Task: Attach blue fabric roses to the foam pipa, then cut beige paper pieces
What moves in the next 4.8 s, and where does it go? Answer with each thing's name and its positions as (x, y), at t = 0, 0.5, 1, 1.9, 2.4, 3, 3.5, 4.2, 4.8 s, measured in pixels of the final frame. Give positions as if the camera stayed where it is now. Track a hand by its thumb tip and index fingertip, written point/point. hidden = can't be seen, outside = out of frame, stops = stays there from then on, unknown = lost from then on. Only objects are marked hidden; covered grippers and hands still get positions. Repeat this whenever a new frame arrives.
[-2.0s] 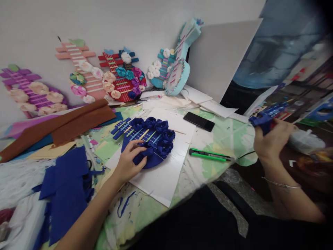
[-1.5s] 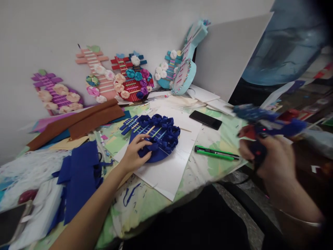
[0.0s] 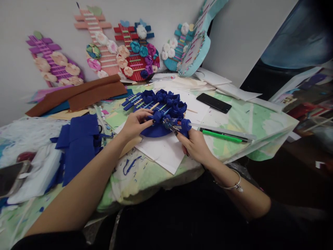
dark blue foam pipa with fabric roses: (157, 111) (157, 111) (157, 111) (157, 111) (157, 111) (155, 112) (155, 111) (156, 101) (148, 69)
blue hot glue gun: (179, 126) (177, 126) (177, 126) (179, 128) (206, 131) (277, 115) (257, 118) (261, 120) (261, 120)
left hand: (154, 121)/(155, 119) (154, 121)/(154, 118) (154, 121)/(154, 119) (154, 123)/(155, 120) (155, 124)/(157, 121) (135, 118)/(128, 116) (147, 121)/(143, 122) (138, 104)/(136, 102) (122, 65)/(127, 58)
right hand: (177, 134)/(182, 144) (175, 133)/(181, 144) (175, 134)/(180, 143) (177, 136)/(179, 142) (196, 139)/(198, 152) (263, 122)/(269, 123) (258, 123)/(266, 120) (183, 100)/(171, 88) (173, 54)/(159, 35)

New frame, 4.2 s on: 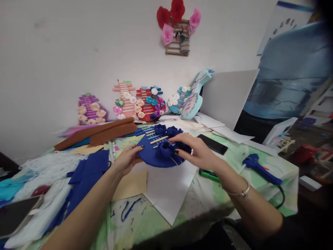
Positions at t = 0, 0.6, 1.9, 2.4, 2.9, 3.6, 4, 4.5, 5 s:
dark blue foam pipa with fabric roses: (159, 144) (155, 126) (156, 127) stops
left hand: (145, 147)/(144, 145) (139, 124)/(143, 119) (140, 125)/(143, 121) (140, 125)/(142, 121) (143, 126)/(144, 123) (144, 126)/(143, 125) (143, 126)/(143, 121) stops
right hand: (177, 152)/(169, 143) (170, 127)/(162, 120) (165, 125)/(166, 128) (167, 128)/(166, 129) (169, 126)/(169, 132) stops

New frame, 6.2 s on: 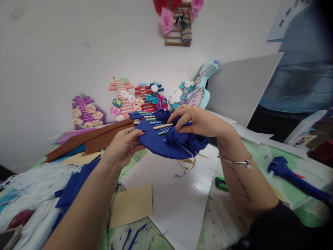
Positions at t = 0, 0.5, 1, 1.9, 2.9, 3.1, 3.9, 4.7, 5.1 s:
dark blue foam pipa with fabric roses: (163, 133) (164, 134) (165, 135) (164, 134) (164, 133) (164, 126) (154, 113) (147, 110) (140, 113)
left hand: (145, 132)/(145, 129) (147, 132)/(148, 127) (149, 133)/(149, 128) (148, 133)/(149, 129) (148, 132)/(148, 128) (151, 134)/(149, 127) (147, 129)/(142, 122) (145, 127)/(138, 121) (146, 125)/(136, 124)
right hand: (177, 131)/(176, 136) (179, 132)/(175, 137) (183, 135)/(178, 141) (182, 137)/(181, 142) (181, 133)/(179, 140) (185, 119)/(178, 125) (177, 132)/(167, 119) (178, 113)/(174, 99) (176, 116)/(178, 111)

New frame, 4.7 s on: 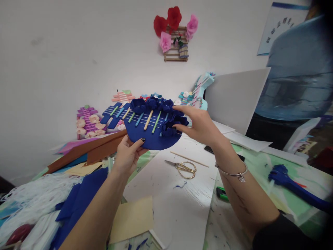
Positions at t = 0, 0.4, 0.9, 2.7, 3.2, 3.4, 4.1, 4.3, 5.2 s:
dark blue foam pipa with fabric roses: (148, 123) (141, 125) (150, 163) (156, 171) stops
blue hot glue gun: (288, 181) (288, 181) (288, 181) hidden (222, 144) (193, 144) (178, 147) (177, 147) (181, 148)
left hand: (146, 138)/(140, 132) (147, 137)/(138, 136) (179, 226)/(175, 202) (161, 153)/(162, 150) (161, 150)/(161, 150) stops
right hand: (176, 125)/(173, 112) (175, 127)/(177, 122) (179, 155)/(175, 151) unknown

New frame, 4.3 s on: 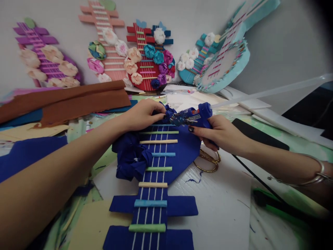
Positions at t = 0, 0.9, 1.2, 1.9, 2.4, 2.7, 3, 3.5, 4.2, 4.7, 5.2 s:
dark blue foam pipa with fabric roses: (157, 154) (157, 154) (157, 154) (157, 154) (157, 154) (157, 154) (157, 154) (157, 154) (159, 154) (151, 177) (156, 176)
blue hot glue gun: (195, 118) (200, 120) (204, 121) (223, 119) (243, 119) (249, 118) (254, 120) (269, 118) (246, 109) hidden hidden
left hand: (165, 116)/(164, 119) (166, 116)/(164, 119) (166, 118)/(166, 119) (167, 121)/(171, 121) (173, 120)/(171, 119) (169, 113)/(170, 113) (165, 118)/(172, 116) (161, 104)/(163, 98) (167, 120)/(157, 95) (187, 135)/(186, 110) (187, 132)/(180, 127)
right hand: (191, 131)/(204, 138) (195, 133)/(210, 142) (198, 133)/(214, 143) (213, 132)/(218, 140) (229, 132)/(227, 141) (233, 130)/(231, 140) (238, 132)/(235, 142) (246, 131)/(242, 142) (200, 128)/(202, 125) (248, 165)/(227, 146) (254, 163)/(231, 147)

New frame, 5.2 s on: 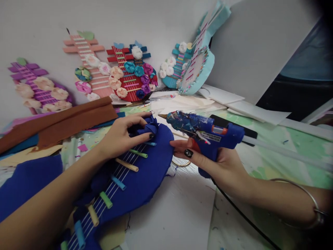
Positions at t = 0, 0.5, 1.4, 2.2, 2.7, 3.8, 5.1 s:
dark blue foam pipa with fabric roses: (123, 174) (127, 175) (133, 177) (133, 177) (136, 177) (131, 177) (122, 76)
blue hot glue gun: (207, 133) (202, 136) (187, 144) (188, 145) (195, 142) (310, 150) (310, 150)
left hand: (153, 135)/(149, 132) (152, 135)/(148, 136) (155, 140)/(153, 140) (156, 140)/(153, 139) (160, 147)/(157, 143) (123, 238)/(146, 221) (82, 88)/(94, 89)
right hand: (186, 152)/(177, 142) (189, 151)/(181, 138) (186, 159)/(189, 164) (186, 158)/(189, 162) (191, 154)/(196, 158) (257, 167)/(237, 154) (184, 126)/(178, 123)

